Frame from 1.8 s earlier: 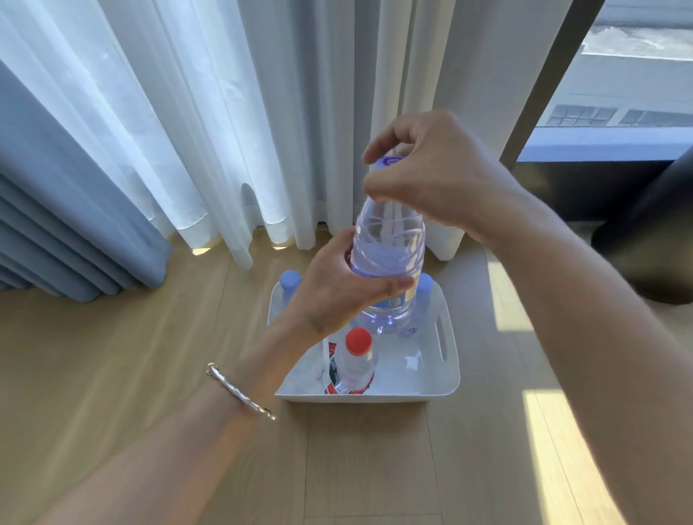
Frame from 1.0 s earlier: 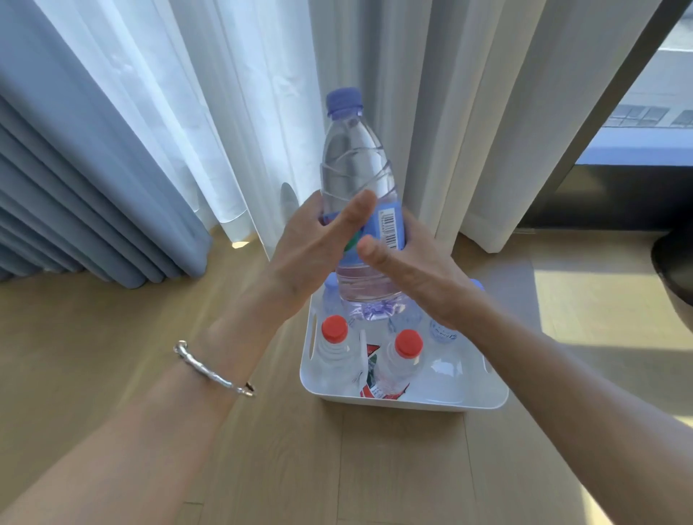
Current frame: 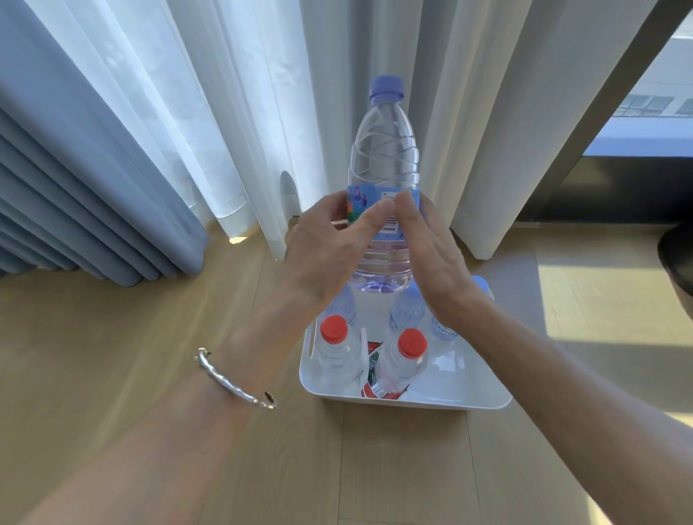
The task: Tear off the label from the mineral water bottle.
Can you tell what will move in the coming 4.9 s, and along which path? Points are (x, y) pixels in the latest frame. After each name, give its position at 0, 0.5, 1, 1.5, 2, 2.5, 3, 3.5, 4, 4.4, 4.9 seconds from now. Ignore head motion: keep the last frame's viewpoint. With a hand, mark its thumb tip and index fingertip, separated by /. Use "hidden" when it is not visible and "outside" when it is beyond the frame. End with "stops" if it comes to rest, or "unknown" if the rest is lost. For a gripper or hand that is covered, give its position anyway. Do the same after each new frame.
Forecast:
ribbed water bottle with purple cap: (383, 188) (375, 193) (382, 191) (376, 192) (382, 191) (404, 190) (390, 202) (355, 229) (426, 199) (476, 294) (450, 363)
blue bottle label with barcode: (381, 209) (377, 223) (387, 218) (380, 219) (377, 218) (373, 203) (383, 216) (369, 243) (460, 337) (441, 371) (431, 398)
left hand: (393, 194)/(390, 195) (343, 181)/(366, 217) (364, 179)/(350, 197) (346, 198)/(347, 216) (323, 199)/(336, 208) (303, 204)/(307, 192) (311, 159)/(326, 139) (374, 159)/(356, 175) (474, 174)/(436, 134) (504, 306)/(497, 276) (461, 358)/(469, 329)
right hand: (400, 189)/(381, 190) (377, 206)/(380, 200) (363, 218)/(392, 190) (359, 221)/(392, 189) (374, 215)/(390, 198) (418, 191)/(387, 202) (394, 204)/(372, 215) (363, 233)/(354, 240) (484, 326)/(487, 325) (469, 360)/(463, 340) (480, 333)/(463, 337)

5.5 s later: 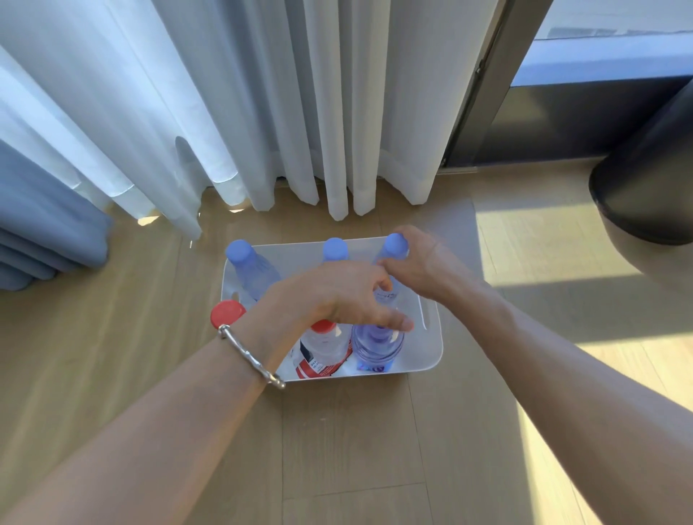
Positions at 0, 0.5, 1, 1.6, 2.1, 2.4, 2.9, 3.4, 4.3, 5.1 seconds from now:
slim water bottle with blue cap: (390, 265) (338, 193) hidden outside (84, 144) (73, 147) (76, 157) (87, 182) (10, 180) (46, 193)
clear bottle label with blue tab: hidden (368, 234) (290, 251) (191, 247) (203, 206) (206, 207) (212, 217) (199, 215) (183, 190) (234, 183)
left hand: (412, 318)/(391, 284) (343, 214)/(330, 182) (322, 238)/(316, 183) (207, 146)/(246, 172) (178, 125)/(184, 144) (198, 138)/(200, 159) (213, 147)/(189, 156) (145, 143)/(196, 165) (107, 143)/(179, 168) (208, 128)/(200, 169)
right hand: (380, 259)/(392, 235) (373, 107)/(380, 86) (308, 3)/(300, 33) (199, 61)/(226, 98) (213, 162)/(228, 169) (197, 187)/(231, 189) (223, 197)/(230, 214) (231, 189)/(237, 205) (221, 178)/(214, 204) (237, 183)/(253, 233)

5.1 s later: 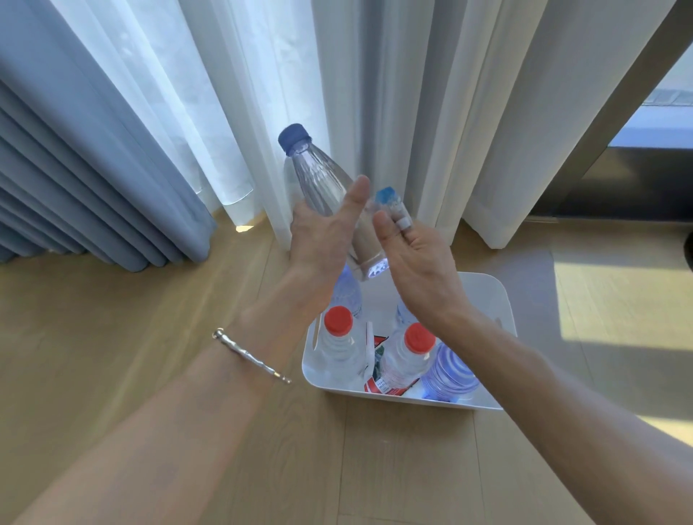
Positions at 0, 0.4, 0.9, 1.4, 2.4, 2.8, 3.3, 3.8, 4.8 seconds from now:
slim water bottle with blue cap: (337, 203) (332, 206) (435, 195) (546, 184) (528, 211) (539, 221) (513, 298) (487, 307) (473, 309)
clear bottle label with blue tab: (391, 209) (394, 207) (480, 223) (451, 251) (455, 283) (455, 283) (455, 283) (455, 283) hidden
slim water bottle with blue cap: (406, 312) (406, 312) (406, 312) (406, 312) (406, 312) (406, 312) (406, 312) (406, 312) (425, 296)
left hand: (372, 163)/(335, 193) (348, 176)/(323, 185) (373, 174)/(391, 192) (418, 201)/(423, 206) (450, 216)/(437, 197) (475, 224)/(449, 185) (429, 259)/(419, 230) (418, 262)/(415, 239) (389, 271)/(386, 241)
right hand: (377, 208)/(377, 251) (395, 197)/(375, 215) (480, 212)/(468, 234) (454, 254)/(445, 254) (463, 210)/(447, 214) (415, 188)/(419, 174) (457, 287)/(469, 270) (459, 298)/(475, 282) (409, 261)/(414, 247)

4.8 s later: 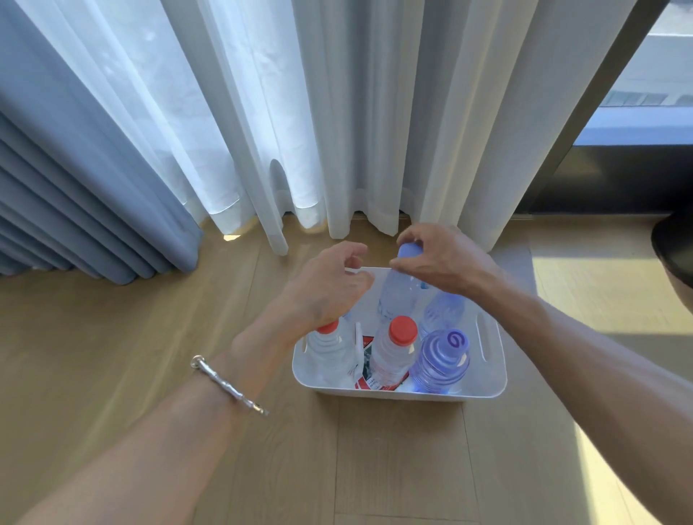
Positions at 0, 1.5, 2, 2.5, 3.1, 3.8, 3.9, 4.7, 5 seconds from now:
slim water bottle with blue cap: (401, 284) (343, 192) (342, 194) (352, 206) (309, 187) (297, 170) (298, 172) (290, 179) (294, 183)
clear bottle label with blue tab: (395, 306) (347, 246) (353, 252) (361, 255) (326, 240) (327, 225) (329, 226) (321, 229) (329, 225)
left hand: (372, 268)/(368, 240) (334, 175)/(355, 186) (365, 174)/(369, 176) (371, 176)/(370, 193) (344, 191)/(316, 165) (347, 173)/(280, 141) (350, 175)/(277, 146) (325, 184)/(300, 171) (328, 182)/(300, 168)
right hand: (391, 258)/(396, 245) (344, 160)/(314, 203) (375, 161)/(315, 210) (378, 157)/(352, 184) (322, 218)/(310, 224) (337, 210)/(329, 194) (338, 211)/(335, 208) (321, 222)/(318, 223) (348, 213)/(334, 215)

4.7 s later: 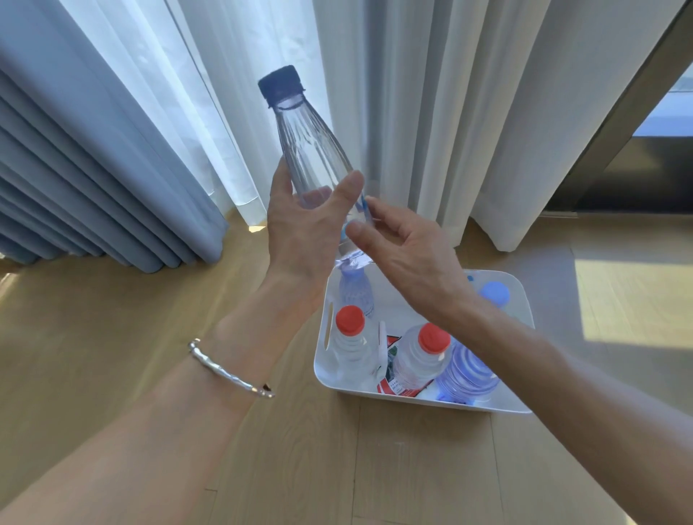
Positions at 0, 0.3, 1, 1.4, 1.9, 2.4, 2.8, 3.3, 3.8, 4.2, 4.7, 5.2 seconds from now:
slim water bottle with blue cap: (321, 172) (325, 177) (304, 181) (320, 191) (306, 215) (314, 223) (362, 219) (355, 226) (360, 228) (369, 221) (415, 228) (427, 289)
clear bottle label with blue tab: (352, 227) (360, 223) (357, 210) (370, 215) (344, 226) (450, 192) (426, 235) (396, 250) (407, 277) (406, 278) stops
clear bottle label with blue tab: (358, 300) (358, 300) (358, 300) (358, 300) (358, 300) (358, 300) (358, 300) (358, 300) (358, 300) (358, 300) (358, 300) (370, 309)
left hand: (357, 178)/(330, 162) (361, 175)/(331, 160) (314, 160)/(309, 160) (323, 169)/(304, 172) (338, 175)/(289, 191) (313, 191)/(311, 189) (374, 204)/(365, 180) (375, 217)/(368, 189) (379, 218)/(373, 190) (407, 222)/(376, 171) (431, 225)/(425, 197) (356, 274)/(366, 249)
right hand: (352, 219)/(348, 220) (380, 209)/(365, 211) (367, 217)/(341, 233) (371, 202)/(348, 196) (343, 238)/(335, 238) (464, 186)/(444, 193) (427, 225)/(426, 239) (395, 243)/(401, 252) (412, 285)/(396, 264) (410, 250)/(406, 267) (380, 179)/(394, 183) (404, 272)/(426, 261)

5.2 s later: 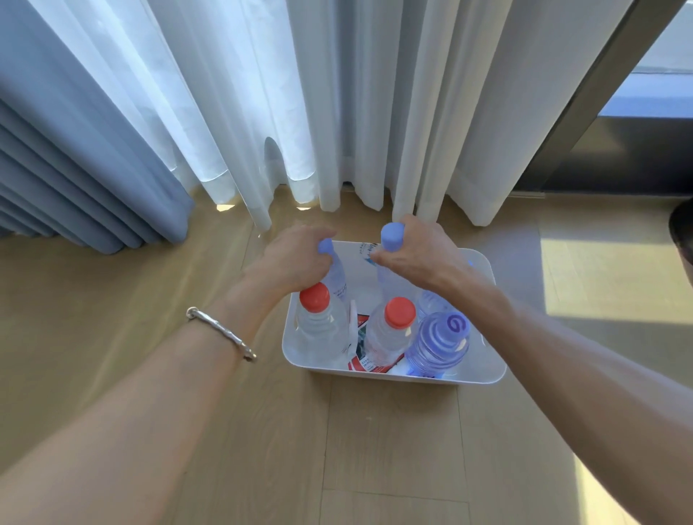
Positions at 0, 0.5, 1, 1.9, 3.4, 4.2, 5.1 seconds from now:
slim water bottle with blue cap: (394, 265) (385, 282) (382, 289) stops
slim water bottle with blue cap: (331, 266) (325, 281) (320, 218) (331, 143) (326, 179) (281, 165) (285, 184)
clear bottle label with blue tab: (337, 286) (333, 292) (329, 248) (334, 208) (335, 219) (308, 214) (317, 209)
left hand: (324, 251)/(334, 226) (310, 261)/(318, 257) (307, 180)/(322, 164) (318, 143)/(353, 176) (331, 161)/(345, 180) (312, 168)/(275, 164) (293, 163)/(286, 165)
right hand: (373, 249)/(395, 238) (379, 272)/(387, 255) (335, 230)/(343, 202) (321, 169)/(330, 168) (358, 155)/(344, 170) (332, 185)/(327, 199) (336, 185)/(324, 221)

